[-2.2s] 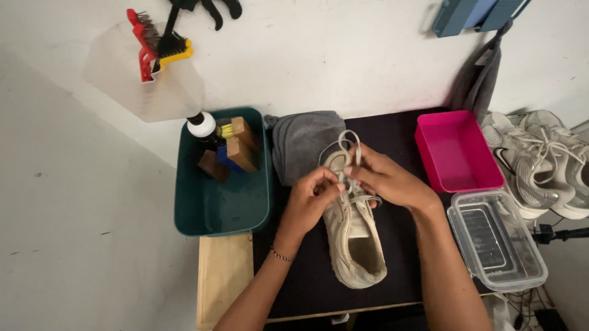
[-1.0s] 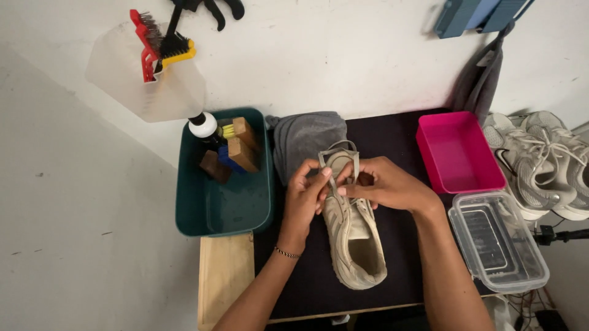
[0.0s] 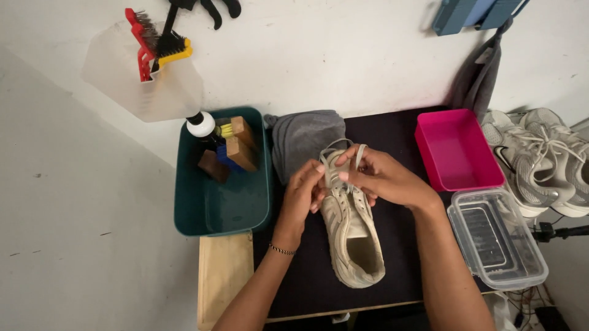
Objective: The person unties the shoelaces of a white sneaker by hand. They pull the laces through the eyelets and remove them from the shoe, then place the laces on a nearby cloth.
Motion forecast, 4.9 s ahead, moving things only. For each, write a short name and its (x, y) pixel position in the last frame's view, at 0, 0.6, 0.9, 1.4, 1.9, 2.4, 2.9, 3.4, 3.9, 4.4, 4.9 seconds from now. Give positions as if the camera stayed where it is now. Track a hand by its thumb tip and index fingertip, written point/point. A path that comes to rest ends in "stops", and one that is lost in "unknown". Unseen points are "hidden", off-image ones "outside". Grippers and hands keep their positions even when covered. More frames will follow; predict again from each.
white shoelace: (351, 173) (351, 178) (352, 179) (350, 180) (348, 180) (349, 181) (348, 181) (352, 179) (357, 175) (362, 173) (363, 176)
left hand: (323, 168)/(327, 174) (342, 199)/(331, 182) (334, 195)/(332, 182) (340, 199)/(333, 184) (348, 204)/(343, 179) (346, 202)/(338, 182) (349, 200)/(342, 181) (349, 201)/(349, 171) (348, 201)/(350, 168) stops
right hand: (340, 175)/(338, 166) (349, 204)/(344, 170) (359, 205)/(350, 180) (354, 197)/(355, 192) (354, 184)/(349, 181) (353, 188)/(355, 188) (351, 187)/(355, 185) (357, 180)/(360, 181) (362, 174)/(365, 174) (371, 161)/(371, 163) (372, 166)/(375, 170)

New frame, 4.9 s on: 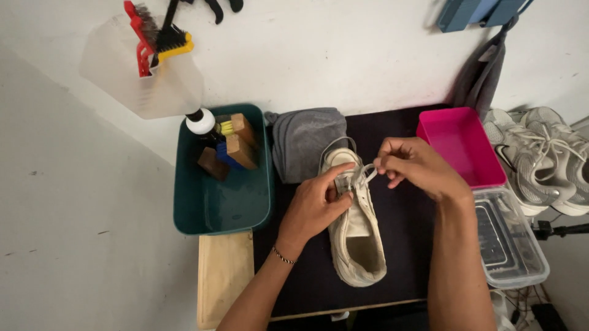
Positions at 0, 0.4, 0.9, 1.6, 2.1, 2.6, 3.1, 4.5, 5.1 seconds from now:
white shoelace: (365, 175) (358, 179) (373, 171) (355, 180) (371, 168) (365, 173) (362, 168) (353, 172) (355, 181)
left hand: (350, 199)/(354, 165) (350, 197)/(358, 166) (349, 198)/(360, 168) (352, 199)/(349, 175) (350, 200)/(350, 175) (351, 200)/(351, 173) (349, 199)/(347, 174) (340, 193)/(339, 187) (347, 194)/(344, 188)
right hand: (374, 165)/(377, 169) (360, 189)/(365, 189) (394, 142)/(392, 143) (357, 190)/(365, 194) (380, 141)/(386, 155) (369, 171)/(371, 175) (364, 160)/(372, 174) (363, 177)/(347, 167) (353, 202)/(358, 182)

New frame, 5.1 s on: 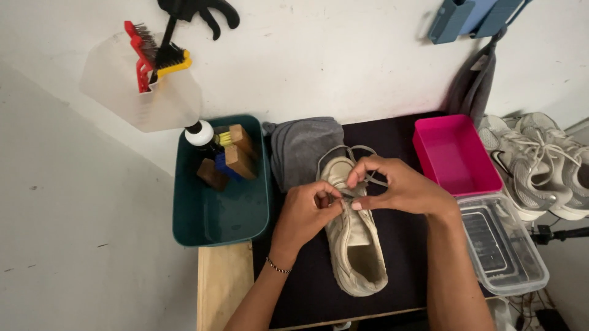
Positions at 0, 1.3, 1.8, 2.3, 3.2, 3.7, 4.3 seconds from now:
white shoelace: (352, 189) (356, 183) (371, 186) (368, 188) (352, 190) stops
right hand: (349, 211)/(354, 191) (363, 175)/(368, 149) (461, 141)/(448, 125) (386, 170)/(378, 142) (342, 202)/(339, 187) (347, 192)/(345, 186) (341, 201)/(343, 186)

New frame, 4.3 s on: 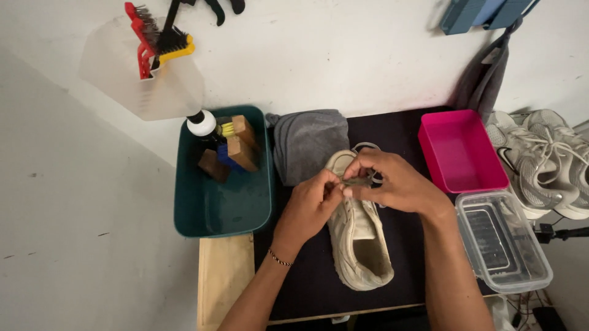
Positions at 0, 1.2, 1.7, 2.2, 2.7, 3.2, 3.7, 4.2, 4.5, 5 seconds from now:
white shoelace: (353, 183) (345, 181) (356, 177) (349, 182) (354, 174) (345, 174) (351, 171) (340, 174) (340, 174) (344, 168)
left hand: (342, 188)/(338, 189) (332, 174)/(335, 171) (354, 191)/(346, 185) (336, 176)/(332, 168) (348, 187)/(345, 183) (334, 171)/(334, 171) (345, 185)/(343, 182) (329, 171)/(330, 171) (331, 173)/(331, 172) (324, 166)/(335, 178)
right hand: (344, 195)/(347, 181) (342, 195)/(344, 184) (355, 161)/(351, 162) (344, 187)/(343, 180) (359, 160)/(352, 163) (337, 190)/(339, 185) (354, 163)/(353, 168) (336, 190)/(339, 178) (335, 191)/(344, 188) (336, 177)/(336, 171)

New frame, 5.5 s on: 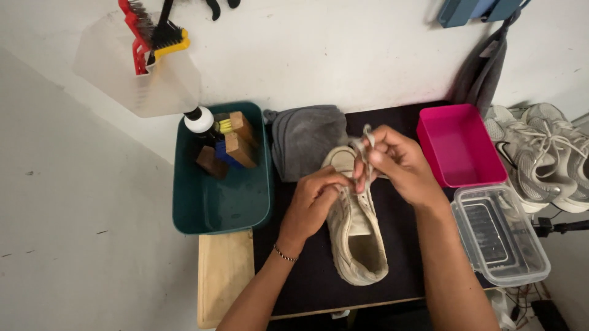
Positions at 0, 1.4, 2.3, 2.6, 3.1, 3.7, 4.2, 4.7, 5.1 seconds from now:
white shoelace: (363, 165) (371, 204) (356, 188) (355, 187) (346, 182) (347, 181) (335, 181) (347, 178) (338, 171)
left hand: (340, 185)/(352, 186) (342, 187)/(354, 181) (356, 219)/(336, 191) (353, 214)/(337, 191) (333, 186)/(338, 178) (341, 177)/(343, 175) (324, 174)/(326, 171) (338, 186)/(337, 177) (329, 170)/(333, 170)
right hand: (368, 153)/(361, 149) (417, 217)/(391, 196) (348, 184)/(347, 168) (347, 185)/(342, 171) (348, 186)/(336, 162) (348, 188)/(339, 170) (340, 184)/(336, 179) (350, 166)/(346, 163) (343, 180)/(339, 167)

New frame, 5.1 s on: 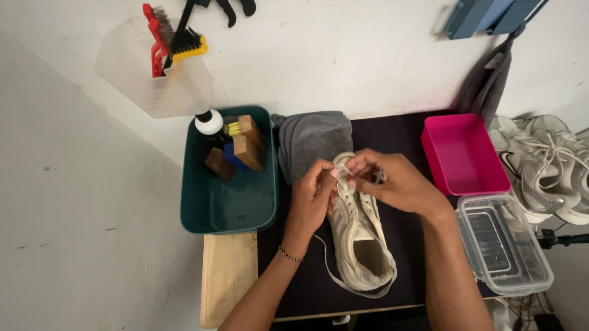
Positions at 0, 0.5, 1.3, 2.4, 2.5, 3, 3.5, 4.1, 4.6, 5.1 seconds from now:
white shoelace: (344, 175) (352, 176) (348, 169) (354, 165) (345, 166) (352, 168) (341, 172) (346, 163) (339, 166) (346, 166)
left hand: (335, 174)/(339, 174) (341, 176)/(340, 171) (334, 174)/(331, 171) (351, 182)/(345, 178) (345, 175)/(340, 170) (352, 180)/(345, 174) (339, 170)/(337, 168) (346, 180)/(342, 180) (338, 172)/(339, 174) (349, 186)/(344, 181)
right hand: (349, 184)/(346, 171) (351, 171)/(353, 166) (345, 176)/(350, 175) (352, 158)/(354, 160) (346, 174)/(353, 167) (352, 160)/(352, 162) (342, 187)/(347, 178) (350, 164)/(348, 168) (345, 185)/(349, 180) (350, 174)/(354, 173)

